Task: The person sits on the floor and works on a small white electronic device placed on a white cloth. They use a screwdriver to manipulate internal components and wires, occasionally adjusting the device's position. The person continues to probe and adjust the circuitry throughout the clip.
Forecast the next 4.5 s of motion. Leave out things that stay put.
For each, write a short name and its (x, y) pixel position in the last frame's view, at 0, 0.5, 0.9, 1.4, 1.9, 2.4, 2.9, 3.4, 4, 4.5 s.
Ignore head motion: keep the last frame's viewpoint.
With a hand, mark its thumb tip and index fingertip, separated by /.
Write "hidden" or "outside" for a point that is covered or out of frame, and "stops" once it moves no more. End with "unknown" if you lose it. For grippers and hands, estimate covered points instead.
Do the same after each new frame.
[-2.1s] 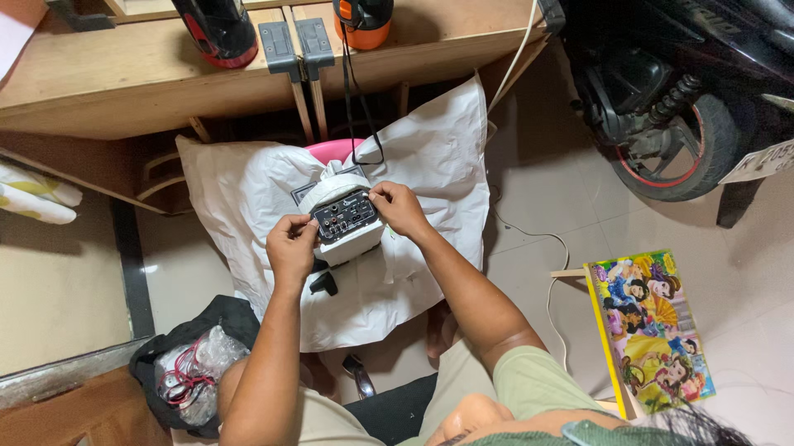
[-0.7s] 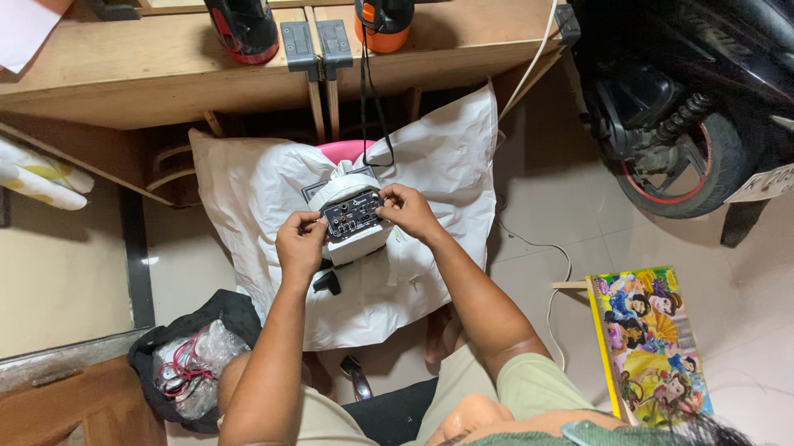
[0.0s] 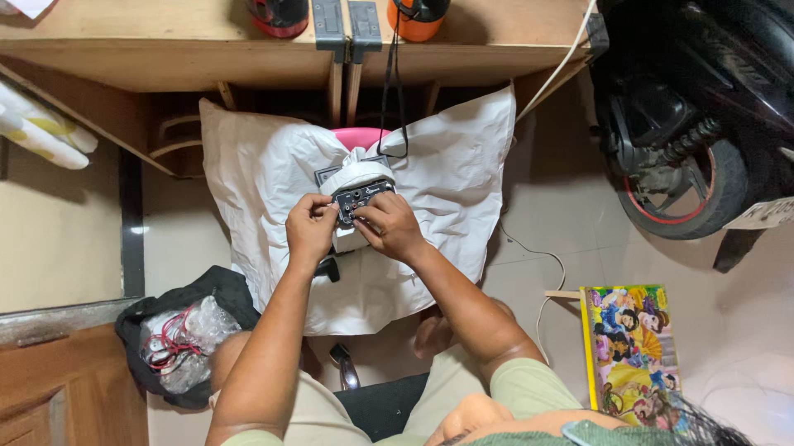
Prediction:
right hand: (357, 225)/(358, 215) (350, 222)/(353, 216) (396, 188)/(402, 175) (387, 208)/(394, 187) (392, 206)/(393, 187) (395, 196)/(392, 186) stops

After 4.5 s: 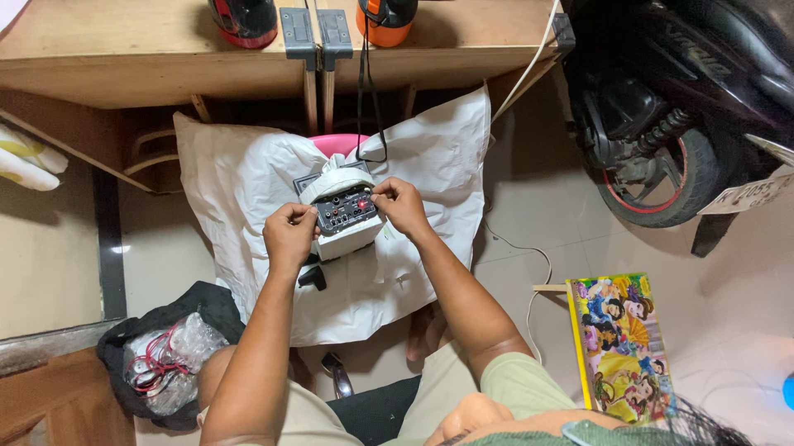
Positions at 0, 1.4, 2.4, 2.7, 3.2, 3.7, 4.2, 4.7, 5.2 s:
right hand: (373, 197)/(375, 194) (374, 196)/(375, 196) (373, 196)/(376, 196) (372, 198)/(378, 196) (372, 202)/(380, 200) (374, 203)/(379, 198) (376, 199)/(381, 195) (399, 192)/(398, 196) (392, 231)/(394, 229)

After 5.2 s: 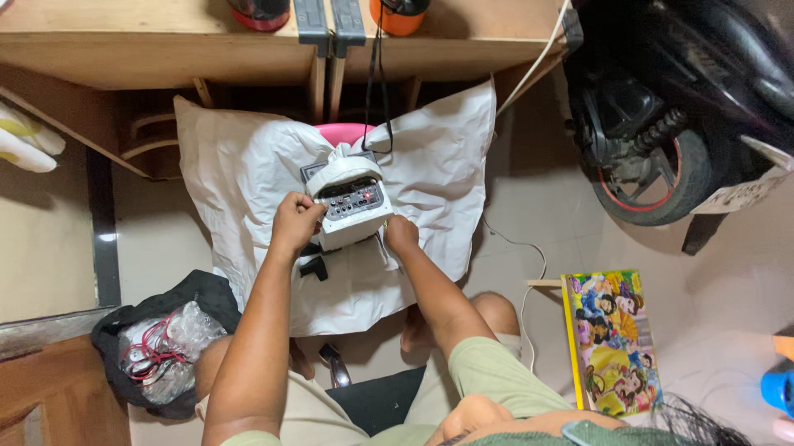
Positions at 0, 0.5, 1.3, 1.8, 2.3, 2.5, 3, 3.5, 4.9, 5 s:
small green-handled tool: hidden (403, 208) (387, 178) (350, 184) stops
white tissue: (390, 251) (390, 251) (390, 251) (390, 251) (390, 251) (390, 251) (390, 251) (390, 251) (409, 207) (388, 194)
left hand: (325, 205)/(313, 209) (328, 201)/(315, 206) (335, 200)/(318, 186) (335, 201)/(318, 185) (335, 202)/(316, 184) (335, 201)/(316, 184) (334, 199)/(311, 180) stops
right hand: (389, 225)/(390, 223) (405, 205)/(406, 209) (393, 179)/(390, 162) (359, 184)/(358, 172) (359, 186)/(356, 173) (360, 185)/(355, 174) (359, 186)/(354, 172) (379, 177)/(369, 160) (423, 206)/(425, 203) (394, 211)/(395, 202)

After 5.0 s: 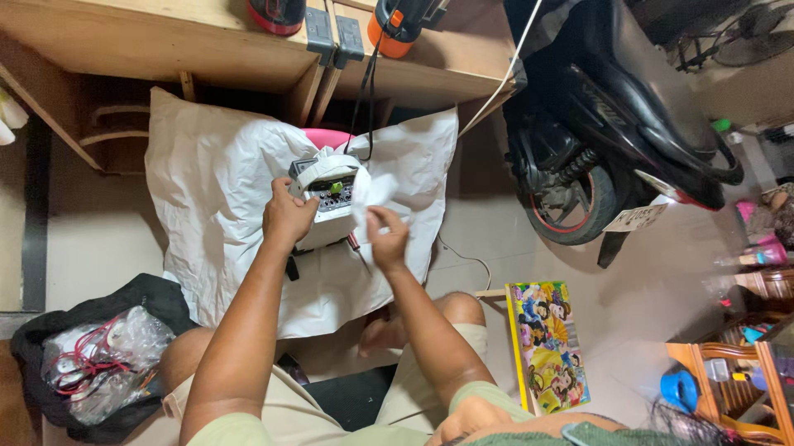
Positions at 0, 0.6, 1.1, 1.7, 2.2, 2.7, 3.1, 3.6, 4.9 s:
white tissue: (373, 195) (352, 188) (359, 195) (360, 183) (346, 191) (371, 203) (360, 218) (336, 215) (334, 217)
left hand: (316, 201)/(287, 182) (319, 200)/(290, 181) (319, 200)/(290, 180) (321, 199)/(293, 180) (317, 196)/(303, 184) (322, 201)/(318, 192) (326, 202)/(324, 200) stops
right hand: (369, 216)/(371, 208) (327, 219)/(330, 206) (355, 206)/(359, 203) (329, 203)/(330, 196) (346, 198)/(348, 195) (379, 194)/(380, 188) (363, 201)/(366, 197) (337, 199)/(338, 196) (333, 202)/(338, 201)

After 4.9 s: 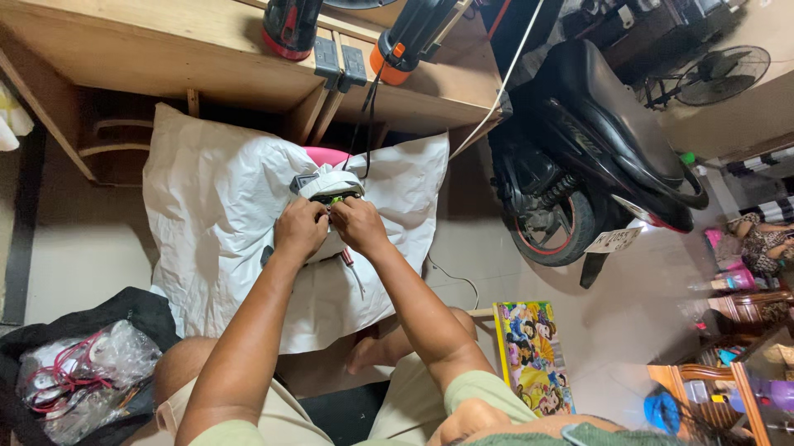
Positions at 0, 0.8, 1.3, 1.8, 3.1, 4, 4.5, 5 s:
white tissue: (333, 230) (337, 229) (353, 224) (327, 220) (346, 240) (329, 227) stops
red, black and white screwdriver: (346, 259) (346, 259) (346, 259) hidden (359, 244) (245, 196) (279, 216) (280, 220)
thin metal tweezers: hidden hidden hidden hidden (364, 279) (355, 245) (355, 226) (363, 229)
left hand: (326, 217)/(324, 213) (324, 217)/(323, 214) (341, 218)/(341, 213) (317, 213)/(322, 205) (319, 229)/(320, 220) (270, 195)/(262, 197) (302, 217)/(296, 218) (315, 227)/(282, 224)
right hand: (332, 216)/(337, 215) (341, 209)/(344, 207) (348, 222)/(351, 214) (328, 222)/(331, 214) (363, 265)/(362, 264) (364, 255)/(357, 246) (362, 224)/(361, 199) (356, 232)/(350, 220)

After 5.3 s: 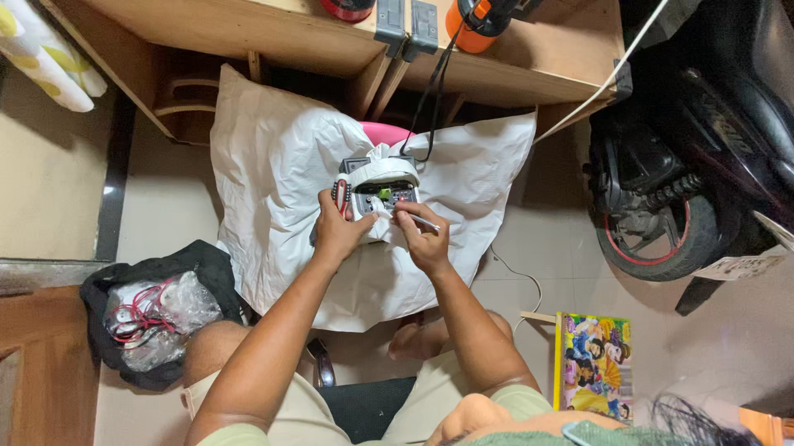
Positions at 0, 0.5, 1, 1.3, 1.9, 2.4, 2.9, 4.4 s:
thin metal tweezers: (419, 221) (402, 218) (401, 222) (400, 221) (404, 218) (397, 213) (393, 215) (398, 223)
right hand: (401, 214)/(399, 207) (388, 213)/(389, 210) (386, 214)/(387, 211) (385, 215)/(386, 211) (391, 211)/(392, 208) (385, 211)/(384, 206) (381, 211)/(380, 206) (385, 214)/(386, 211)

